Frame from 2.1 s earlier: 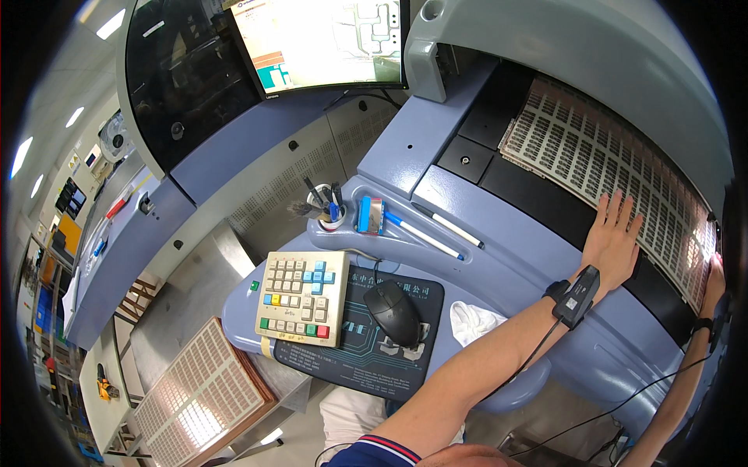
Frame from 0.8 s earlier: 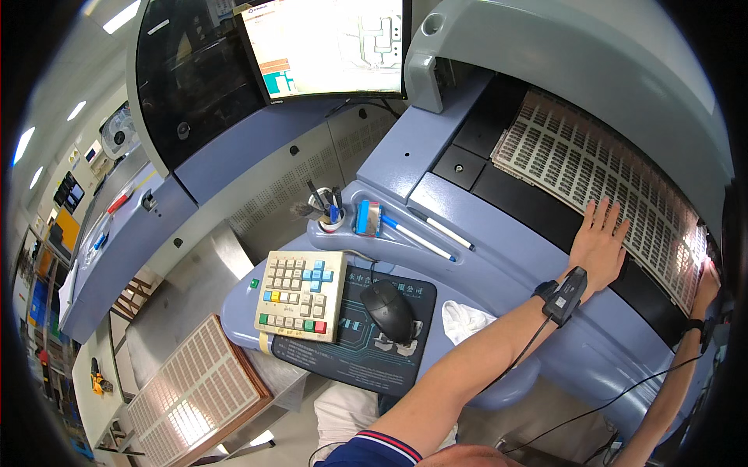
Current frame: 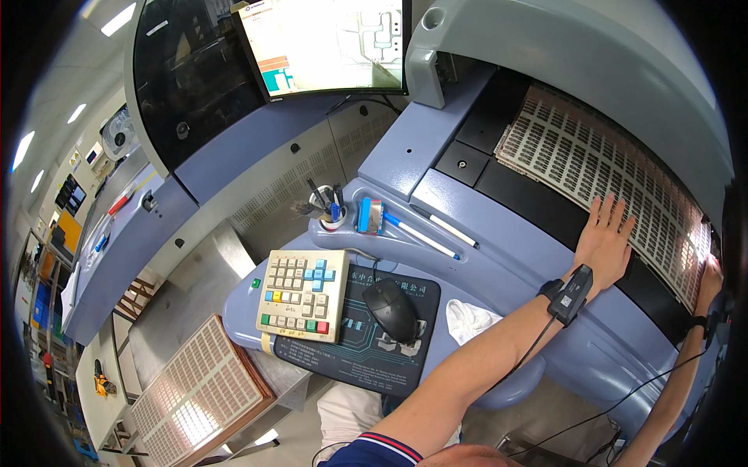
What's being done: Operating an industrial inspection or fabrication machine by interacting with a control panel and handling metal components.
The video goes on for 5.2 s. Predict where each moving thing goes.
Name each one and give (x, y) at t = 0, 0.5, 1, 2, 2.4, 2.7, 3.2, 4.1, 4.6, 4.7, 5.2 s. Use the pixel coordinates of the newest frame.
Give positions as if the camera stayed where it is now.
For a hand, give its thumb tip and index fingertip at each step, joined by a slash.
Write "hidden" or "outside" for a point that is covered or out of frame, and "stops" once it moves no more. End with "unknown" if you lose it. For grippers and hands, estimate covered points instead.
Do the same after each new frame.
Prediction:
left hand: (628, 248)/(629, 216) (628, 249)/(629, 217) (627, 248)/(630, 216) (519, 169)/(487, 148) (512, 166)/(484, 162) (516, 162)/(493, 163) (516, 156)/(497, 161) (576, 199)/(552, 151) (628, 251)/(630, 216) unknown

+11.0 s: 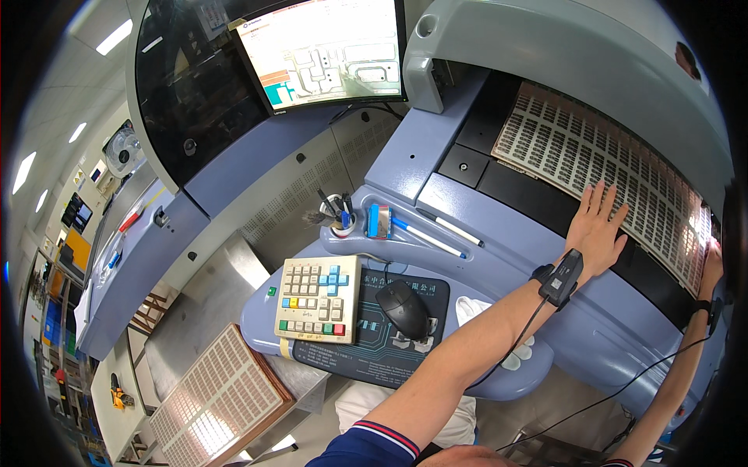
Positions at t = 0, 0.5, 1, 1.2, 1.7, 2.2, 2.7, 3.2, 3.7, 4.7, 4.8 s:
white pen-shaped craft knife: hidden hidden hidden hidden hidden (717, 247) hidden hidden hidden (696, 307) (693, 315)

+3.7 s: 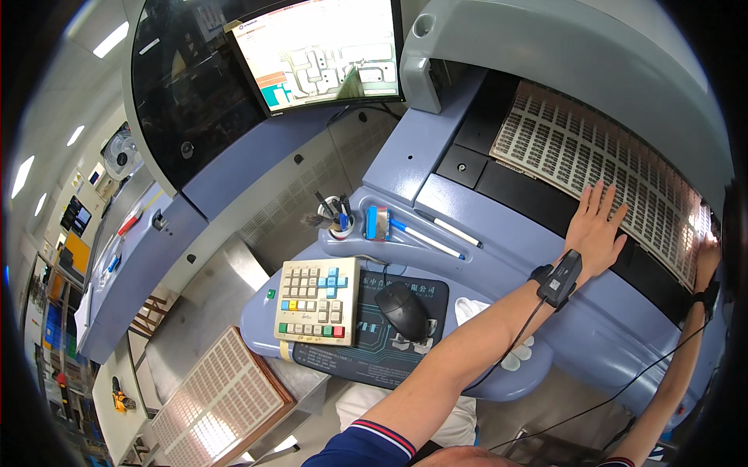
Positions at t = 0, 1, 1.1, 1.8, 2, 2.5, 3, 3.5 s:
copper circuit board panel: (608, 172) (611, 176) (616, 178) (619, 199) stops
white pen-shaped craft knife: hidden (696, 307) (693, 314) (567, 371) (516, 365) (501, 363) (508, 358) (534, 344)
left hand: (624, 237)/(624, 203) (628, 239)/(629, 207) (629, 243)/(631, 210) (388, 309)/(369, 268) (313, 316)/(283, 289) (277, 310)/(278, 294) (277, 340)/(267, 318) (315, 430)/(309, 429)
right hand: (708, 239)/(711, 237) (702, 277)/(700, 268) (699, 282)/(697, 272) (557, 335)/(546, 321) (496, 335)/(485, 325) (483, 336)/(474, 329) (486, 331)/(478, 322) (510, 318)/(503, 303)

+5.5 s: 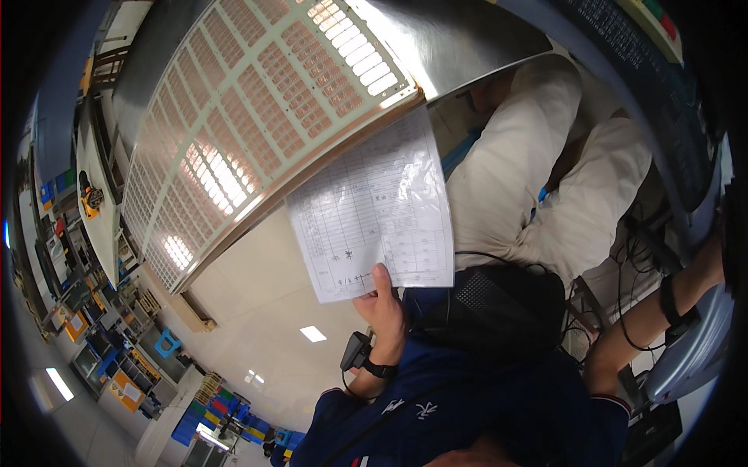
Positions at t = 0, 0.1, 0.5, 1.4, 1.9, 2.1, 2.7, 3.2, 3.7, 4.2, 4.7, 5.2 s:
white pen-shaped craft knife: hidden hidden (726, 245) (716, 175) stops
printed paper form in a plastic sleeve: (374, 216) (382, 202) hidden hidden hidden hidden hidden hidden hidden hidden hidden hidden
left hand: (377, 263)/(368, 248) (377, 240)/(369, 228) (383, 140)/(392, 132) unknown

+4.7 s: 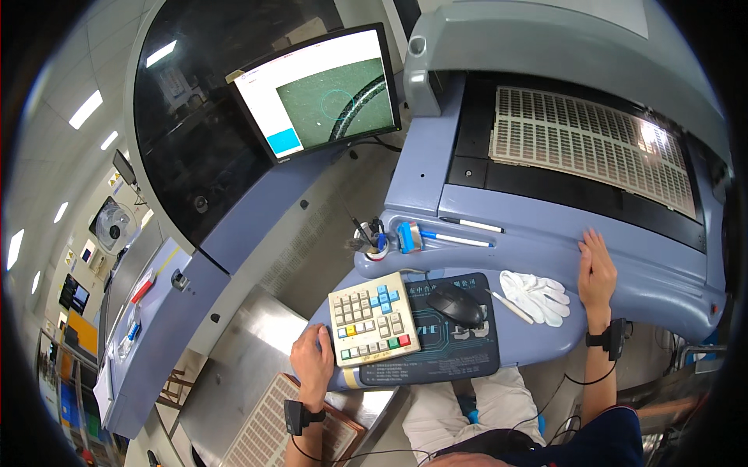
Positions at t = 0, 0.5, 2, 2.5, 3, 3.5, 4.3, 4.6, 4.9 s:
white pen-shaped craft knife: (513, 308) (513, 308) (534, 299) (449, 408) (469, 391) (499, 377) (489, 385) (497, 372) (532, 315)
left hand: (322, 332)/(322, 330) (324, 332)/(324, 330) (318, 336)/(317, 329) (426, 396)/(440, 385) (452, 387)/(454, 383) (477, 378)/(476, 370) (451, 401)/(447, 382) (454, 391)/(451, 378) (359, 263)/(354, 259)
right hand: (587, 251)/(584, 244) (590, 256)/(585, 249) (541, 310)/(542, 307) (466, 408)/(460, 432) (488, 404)/(478, 393) (505, 390)/(504, 377) (498, 397)/(505, 381) (502, 389)/(510, 375) (533, 329)/(541, 319)

